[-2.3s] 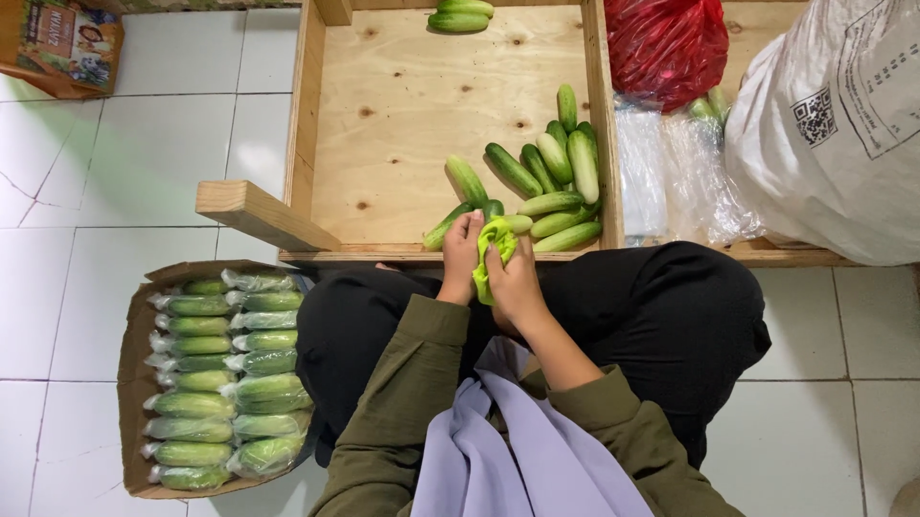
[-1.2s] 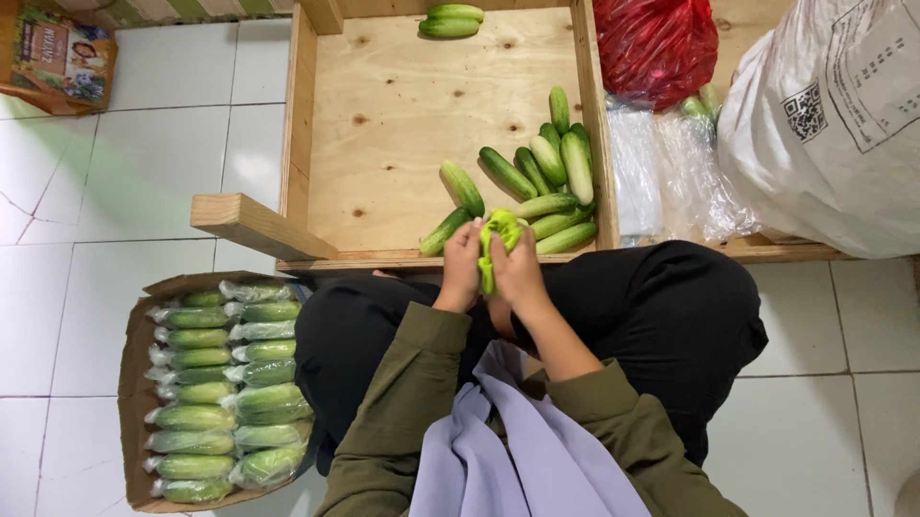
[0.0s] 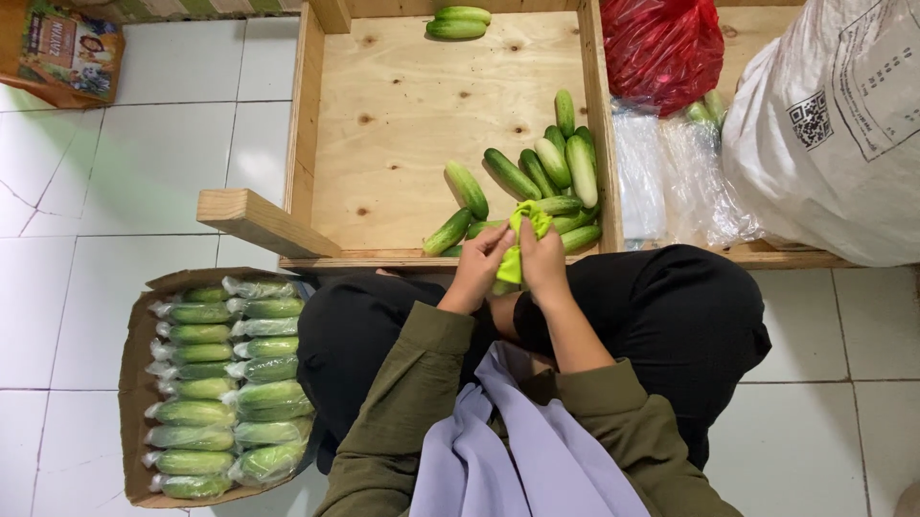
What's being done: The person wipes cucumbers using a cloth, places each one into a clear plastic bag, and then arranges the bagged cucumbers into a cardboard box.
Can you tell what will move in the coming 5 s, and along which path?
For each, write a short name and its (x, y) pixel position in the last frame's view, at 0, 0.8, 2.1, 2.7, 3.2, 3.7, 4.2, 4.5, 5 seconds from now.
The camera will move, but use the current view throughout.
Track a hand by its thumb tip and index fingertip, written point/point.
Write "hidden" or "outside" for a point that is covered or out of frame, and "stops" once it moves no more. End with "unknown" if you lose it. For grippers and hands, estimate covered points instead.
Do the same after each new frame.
lime green cloth: (522, 234) (482, 249) (505, 236) (521, 233) (489, 248) (512, 243) (491, 257) (483, 262) (528, 231)
green cucumber: (506, 247) (473, 233) (494, 248) (507, 246) (476, 225) (499, 247) (479, 227) (469, 229) (508, 241)
left hand: (514, 233)/(514, 221) (460, 217)/(469, 228) (487, 217)/(501, 225) (508, 235)/(506, 223) (456, 213)/(466, 194) (498, 220)/(509, 220) (468, 211)/(474, 195) (444, 213)/(452, 200) (519, 231)/(516, 213)
right hand: (521, 218)/(528, 220) (484, 247)/(486, 239) (500, 226)/(509, 228) (516, 215)/(514, 227) (483, 247)/(482, 255) (516, 230)/(509, 239) (491, 248)/(484, 259) (482, 256)/(482, 265) (529, 218)/(522, 233)

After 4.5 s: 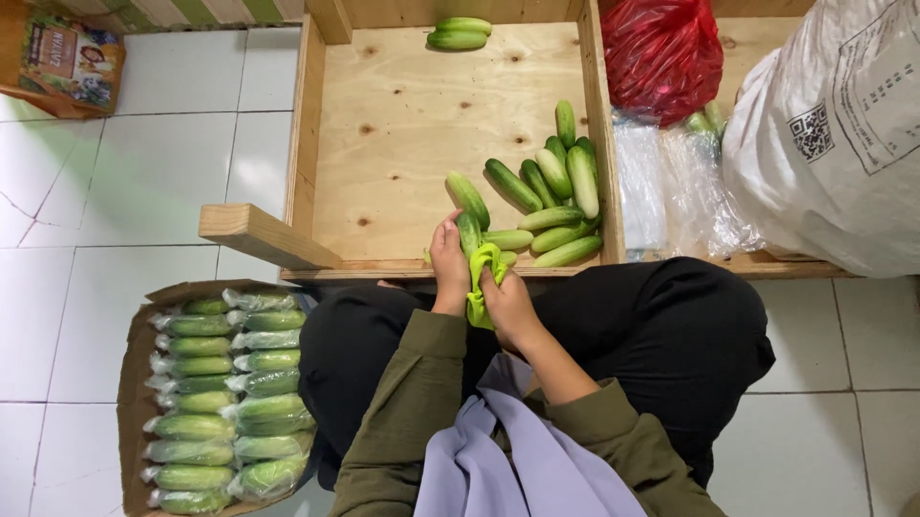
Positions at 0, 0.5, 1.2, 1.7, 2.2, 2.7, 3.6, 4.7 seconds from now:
lime green cloth: (484, 273) (530, 241) (530, 242) (514, 248) (495, 284) (506, 286) (556, 241) (556, 241)
green cucumber: (470, 238) (510, 251) (509, 255) (500, 241) (461, 242) (503, 254) (676, 256) (674, 245)
clear plastic bag: hidden hidden hidden hidden hidden hidden (659, 165) (683, 162)
left hand: (445, 222)/(453, 209) (521, 241)/(518, 222) (518, 247)/(513, 238) (491, 228)/(502, 225) (436, 225)/(459, 229) (482, 231)/(481, 227) (657, 201)/(662, 197) (685, 167)/(663, 167)
right hand: (484, 266)/(483, 275) (530, 228)/(524, 243) (525, 225)/(527, 234) (521, 226)/(517, 234) (482, 275)/(484, 273) (521, 284)/(523, 246) (684, 271)/(679, 243) (685, 260)/(676, 240)

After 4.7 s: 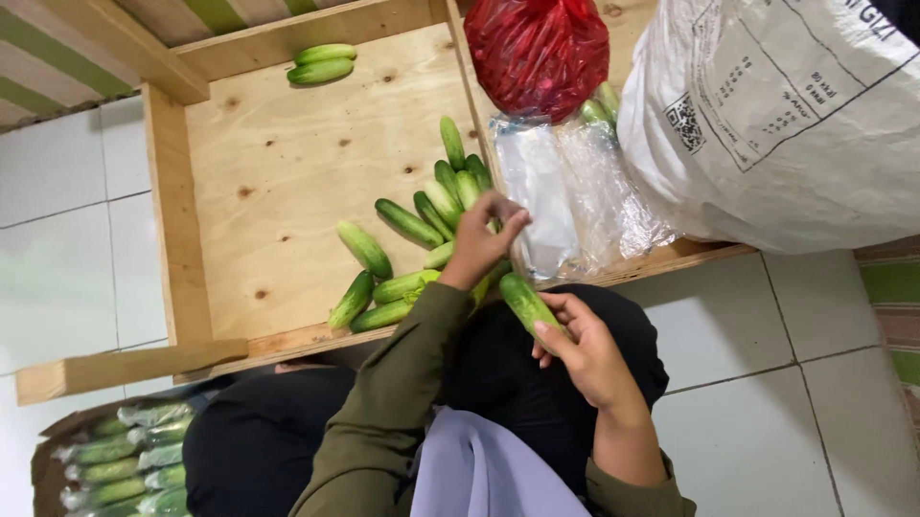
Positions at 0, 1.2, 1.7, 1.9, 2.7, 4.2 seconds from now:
green cucumber: (529, 307) (426, 332) (393, 364) (419, 339) (305, 382) (330, 364)
clear plastic bag: (529, 208) (355, 332) (283, 330) (275, 329) (335, 348) (340, 356)
left hand: (531, 214)/(510, 217) (285, 347)/(305, 314) (258, 318)/(260, 301) (258, 318)/(260, 308) (338, 351)/(328, 344) (363, 362)/(354, 338)
right hand: (538, 326)/(534, 297) (398, 331)/(405, 310) (365, 367)/(371, 335) (426, 326)/(414, 305) (306, 406)/(339, 350) (329, 351)/(325, 349)

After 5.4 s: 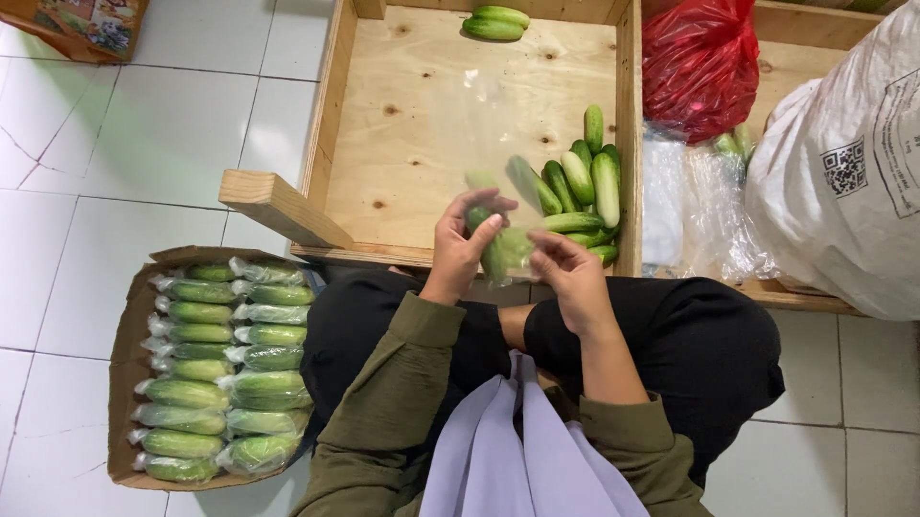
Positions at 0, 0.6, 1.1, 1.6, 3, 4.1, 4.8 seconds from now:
green cucumber: (489, 241) (488, 253) (504, 269) (486, 244) (498, 231) (484, 293) (481, 311)
clear plastic bag: (492, 194) (507, 207) (546, 230) (485, 200) (479, 193) (508, 243) (507, 284)
left hand: (501, 216)/(495, 188) (509, 230)/(511, 204) (535, 269)/(550, 243) (499, 217)/(499, 186) (494, 216)/(487, 188) (521, 241)/(520, 260) (539, 279)/(522, 295)
right hand: (525, 253)/(530, 235) (538, 245)/(549, 218) (622, 162)/(621, 155) (528, 239)/(527, 221) (487, 261)/(511, 222) (510, 252)/(522, 210) (543, 252)/(545, 241)

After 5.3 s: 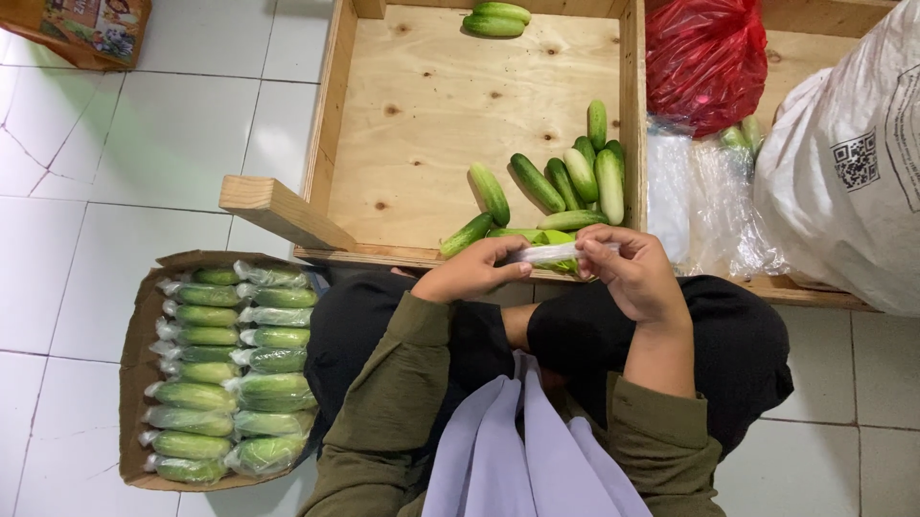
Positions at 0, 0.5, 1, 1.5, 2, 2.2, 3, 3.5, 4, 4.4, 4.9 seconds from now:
green cucumber: (482, 279) (502, 261) (521, 246) (519, 239) (528, 236) (528, 240) (542, 260) (537, 269) (527, 283) (512, 281) (516, 283)
clear plastic bag: (535, 256) (538, 240) (516, 240) (514, 233) (523, 232) (524, 234) (537, 250) (536, 259) (528, 273) (516, 272) (519, 276)
left hand: (530, 265)/(533, 266) (521, 249)/(528, 241) (511, 226)/(508, 220) (512, 227)/(507, 224) (515, 229)/(510, 229) (515, 231)/(509, 228) (543, 256)/(534, 244) (540, 259)/(535, 251) (534, 251)/(532, 243) (523, 234)/(530, 224) (536, 245)/(533, 235)
right hand: (585, 245)/(582, 247) (571, 234)/(580, 220) (489, 246)/(490, 234) (500, 251)/(509, 249) (516, 248)/(519, 243) (520, 244)/(520, 243) (542, 239)/(550, 241) (539, 241)/(543, 228) (534, 243)/(536, 244) (529, 235)/(532, 244) (537, 243)/(538, 233)

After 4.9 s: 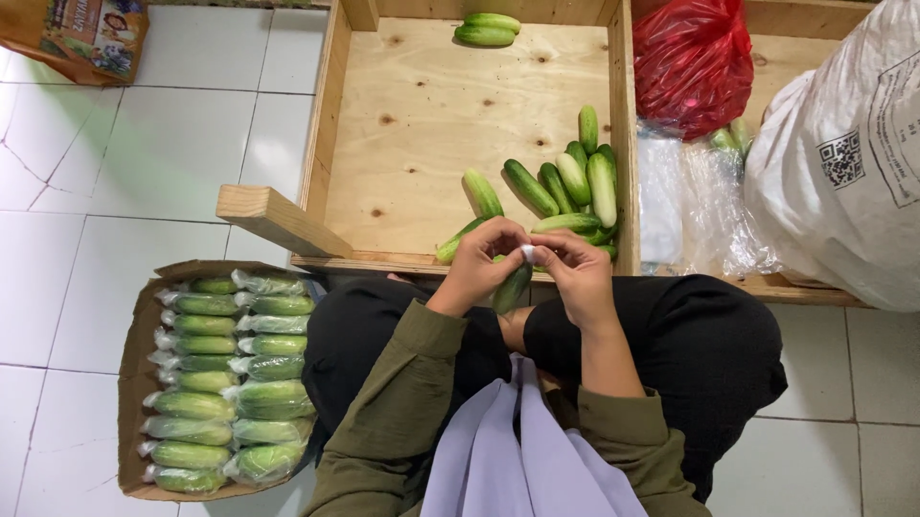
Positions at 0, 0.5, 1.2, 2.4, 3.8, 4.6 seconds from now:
green cucumber: (512, 286) (525, 289) (538, 301) (335, 303) (251, 360) (260, 349)
clear plastic bag: (515, 279) (529, 282) (539, 294) (331, 302) (245, 358) (256, 349)
left hand: (531, 248)/(527, 238) (543, 259)/(541, 250) (546, 272)/(545, 249) (309, 278)/(292, 265) (272, 361)/(260, 357) (378, 293)/(371, 288)
right hand: (532, 246)/(532, 236) (552, 233)/(547, 242) (566, 232)/(561, 239) (387, 307)/(382, 275) (302, 346)/(295, 337) (481, 285)/(481, 271)

